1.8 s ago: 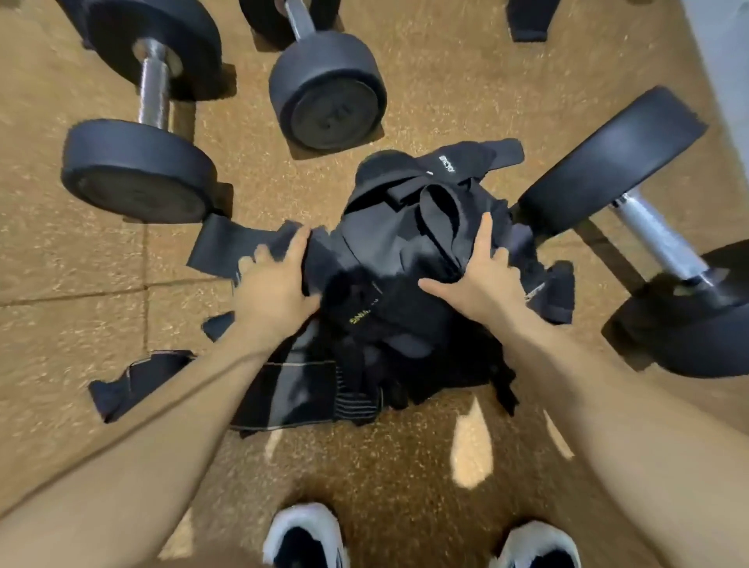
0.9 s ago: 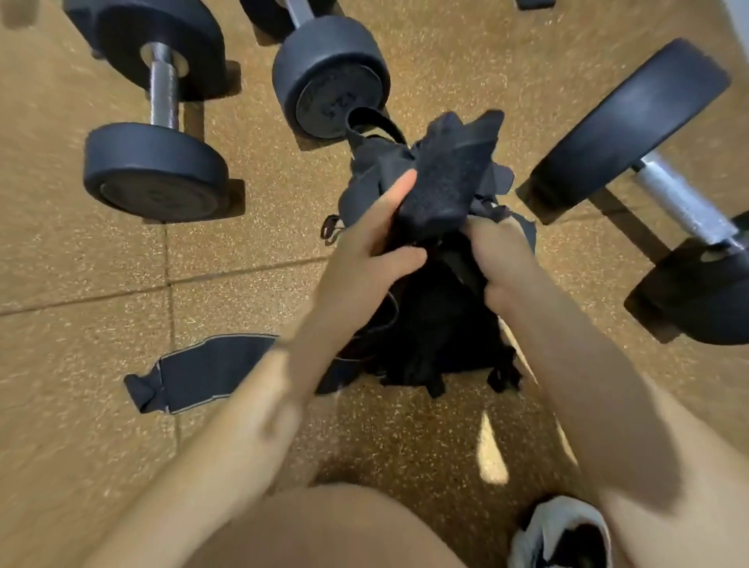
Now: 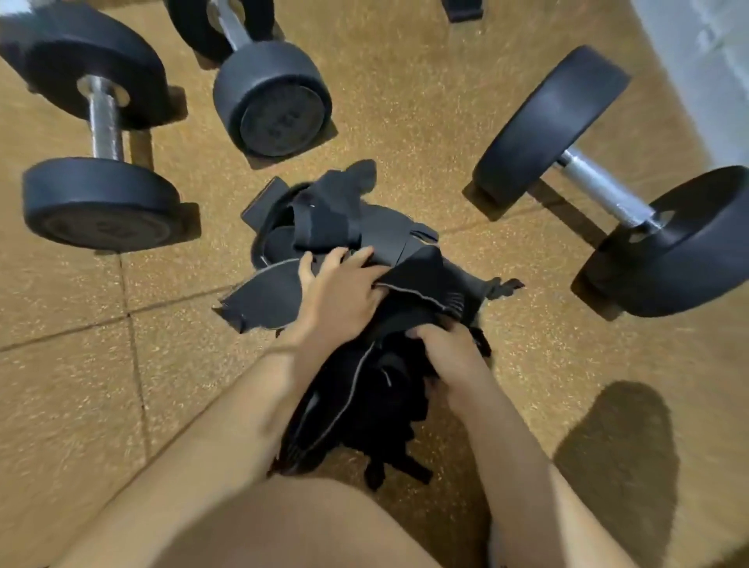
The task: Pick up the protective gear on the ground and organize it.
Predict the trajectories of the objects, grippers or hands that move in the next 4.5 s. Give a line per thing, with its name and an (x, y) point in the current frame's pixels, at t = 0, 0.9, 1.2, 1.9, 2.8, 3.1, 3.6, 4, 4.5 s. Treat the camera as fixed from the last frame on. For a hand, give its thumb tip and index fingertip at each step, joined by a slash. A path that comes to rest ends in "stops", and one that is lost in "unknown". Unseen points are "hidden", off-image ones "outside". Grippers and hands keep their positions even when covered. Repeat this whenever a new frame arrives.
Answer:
bundle of black protective wraps: (369, 310) (337, 336) (354, 386) hidden hidden hidden hidden hidden hidden
left hand: (380, 277)/(389, 261) (325, 317)/(316, 280) (317, 351)/(320, 365) unknown
right hand: (406, 330)/(405, 322) (342, 379)/(372, 320) (388, 402)/(388, 379) unknown

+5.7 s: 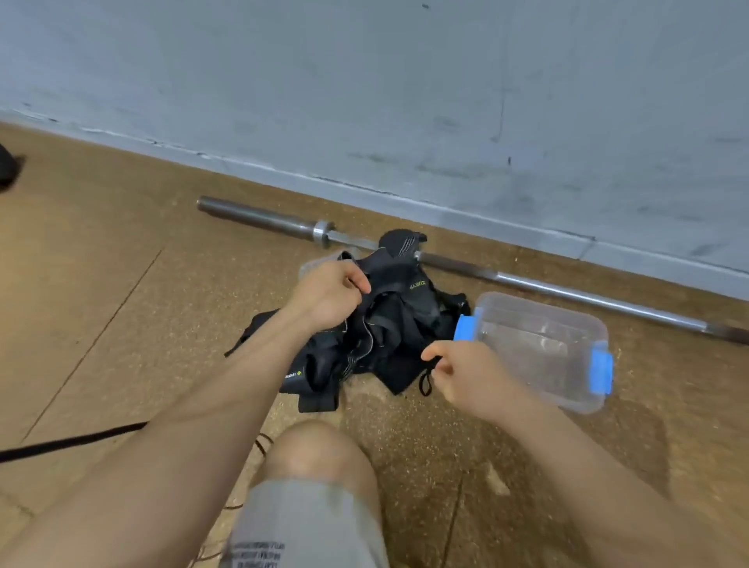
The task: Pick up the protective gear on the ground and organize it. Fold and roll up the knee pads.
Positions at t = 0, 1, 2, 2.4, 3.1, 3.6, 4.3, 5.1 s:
bundle of black protective wraps: (374, 330) (332, 366) (346, 335) (340, 344) (317, 355) (310, 407) (313, 352) (266, 336)
black XUEYING wrap: hidden hidden hidden (374, 354) (377, 323) hidden hidden hidden
left hand: (350, 296)/(368, 297) (377, 439)/(381, 432) (328, 362)/(318, 340) (303, 338)/(310, 336) (255, 264)/(268, 279) (310, 305)/(282, 345) (302, 241)/(263, 143) (168, 189)/(157, 168)
right hand: (436, 364)/(419, 350) (396, 421)/(390, 391) (387, 326)/(394, 315) (370, 369)/(366, 363) (374, 326)/(373, 314) (268, 258)/(277, 273) (299, 103)/(326, 182) (282, 152)/(266, 151)

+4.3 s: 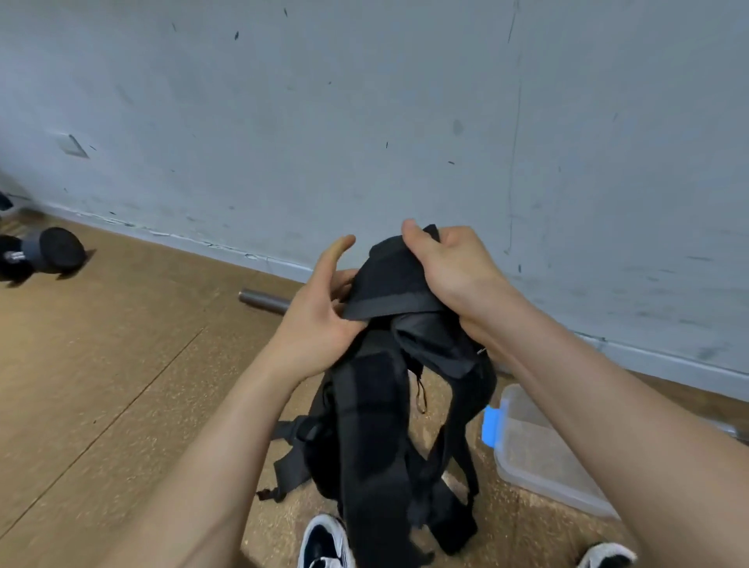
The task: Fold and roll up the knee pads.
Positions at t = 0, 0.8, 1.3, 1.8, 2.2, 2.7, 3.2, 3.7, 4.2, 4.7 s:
bundle of black protective wraps: (386, 404) (331, 396) (312, 352) (292, 366) (298, 396) (293, 414) (289, 419) (322, 424) (335, 423) (331, 434)
black XUEYING wrap: hidden hidden hidden hidden hidden (223, 304) (251, 278) (310, 293) (331, 315) (286, 304)
black XUEYING wrap: hidden hidden hidden hidden hidden (323, 337) (315, 320) hidden hidden hidden
left hand: (384, 310)/(362, 239) (284, 267)/(275, 253) (265, 354)/(311, 311) (240, 277)/(247, 247) (290, 288)/(291, 283) (211, 228)/(198, 236) (234, 231)/(225, 228) (255, 237)/(268, 236) (335, 290)/(329, 320) (276, 257)/(278, 262)
right hand: (398, 215)/(407, 267) (365, 247)/(355, 245) (318, 158)/(313, 165) (281, 212)/(283, 226) (271, 247)/(296, 274) (304, 366)/(296, 307) (268, 333)/(269, 294) (369, 311)/(376, 318) (352, 262)/(343, 244) (323, 297)/(323, 282)

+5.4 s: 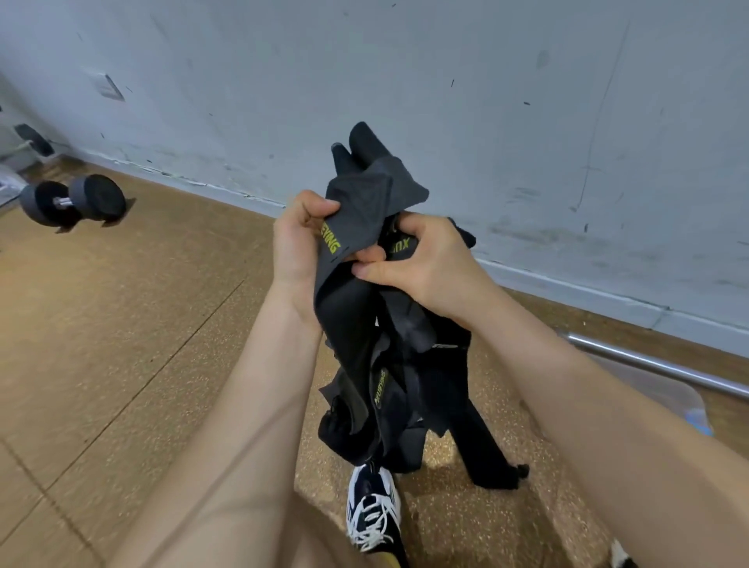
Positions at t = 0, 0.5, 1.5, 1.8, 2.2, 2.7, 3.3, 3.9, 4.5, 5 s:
bundle of black protective wraps: (398, 392) (399, 401) (395, 397) (390, 411) (400, 410) (396, 418) (381, 393) (397, 414) (401, 396) (393, 393)
black XUEYING wrap: (345, 252) (341, 252) (357, 233) (313, 212) (356, 274) (385, 260) (328, 215) (331, 233) (236, 227) (343, 362)
black XUEYING wrap: (407, 252) (431, 264) (406, 298) (382, 321) (415, 275) hidden hidden hidden hidden hidden
left hand: (342, 210)/(351, 217) (339, 213)/(357, 214) (342, 197)/(361, 177) (295, 175)/(318, 159) (351, 231)/(362, 227) (380, 223)/(390, 222) (301, 182)/(298, 189) (318, 173)/(322, 191) (192, 190)/(193, 195) (334, 322)/(363, 318)
right hand: (355, 268)/(362, 238) (388, 216)/(402, 244) (383, 352)/(370, 271) (345, 351)/(346, 295) (404, 304)/(411, 192) (405, 354)/(419, 302) (397, 362)/(383, 344) (365, 401)/(354, 309) (454, 362)/(454, 358) (489, 450)/(466, 426)

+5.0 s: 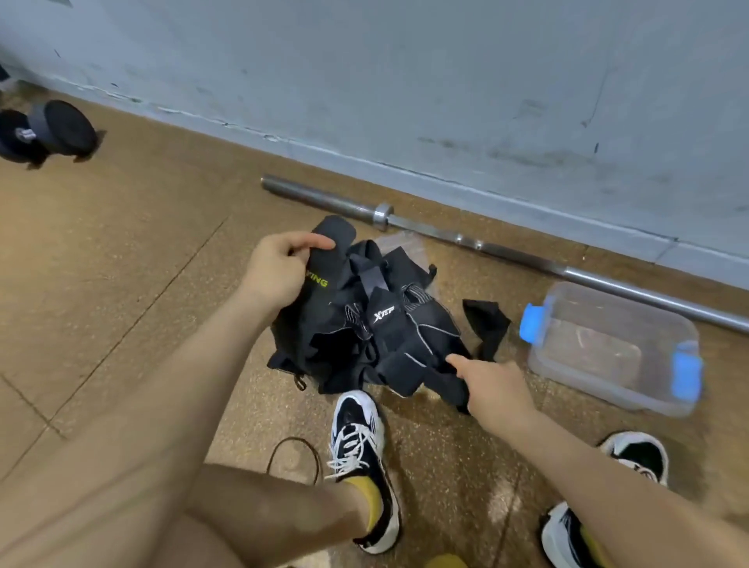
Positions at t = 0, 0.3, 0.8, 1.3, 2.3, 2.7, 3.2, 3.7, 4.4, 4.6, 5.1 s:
bundle of black protective wraps: (374, 328) (405, 328) stops
black XUEYING wrap: (314, 293) (417, 308) (466, 286) (490, 192) (511, 312) (728, 116) outside (614, 124) (532, 189) (524, 198) (485, 169)
black XUEYING wrap: hidden hidden hidden hidden hidden hidden outside outside (636, 80) (634, 92) (591, 152)
black strap with white-striped end: hidden hidden hidden hidden hidden hidden (702, 367) (566, 344) stops
left hand: (302, 250)/(334, 245) (406, 286)/(416, 272) (460, 352)/(470, 342) (379, 285)/(378, 304) (492, 285)/(519, 283) outside unknown
right hand: (470, 381)/(447, 359) (434, 365)/(437, 322) (486, 214)/(472, 229) (569, 123)/(547, 147) (558, 315)/(551, 249) outside outside outside (625, 111)/outside (633, 78)/(594, 59) (653, 73)/(611, 81)

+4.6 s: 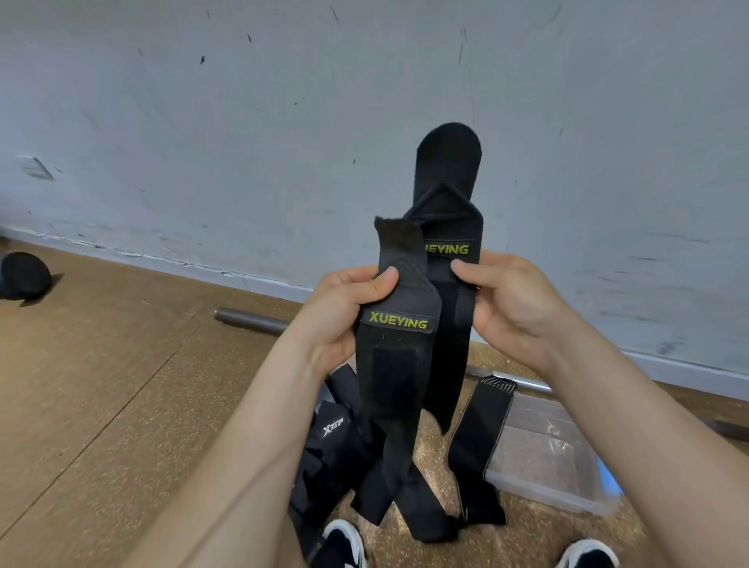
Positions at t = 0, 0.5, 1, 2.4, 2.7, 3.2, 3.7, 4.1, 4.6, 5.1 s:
black XUEYING wrap: (396, 345) (357, 333) (403, 370) (414, 380) (423, 381) (428, 390) (452, 391) (466, 386) (481, 404) (381, 271)
black XUEYING wrap: (451, 275) (444, 305) (464, 286) (465, 273) (473, 257) (475, 256) (470, 263) (484, 257) (454, 266) (467, 394)
left hand: (399, 277)/(413, 279) (343, 264)/(355, 262) (416, 292)/(423, 298) (411, 292)/(427, 299) (420, 296)/(435, 302) (431, 294)/(424, 300) (442, 291)/(425, 285) (462, 287)/(445, 317) (461, 290)/(452, 297) (445, 298)/(421, 263)
right hand: (446, 269)/(425, 255) (464, 260)/(445, 262) (476, 234)/(444, 248) (460, 268)/(435, 250) (473, 261)/(447, 239) (444, 290)/(444, 250) (438, 297)/(448, 267) (487, 267)/(487, 268) (467, 255)/(468, 261) (424, 291)/(417, 284)

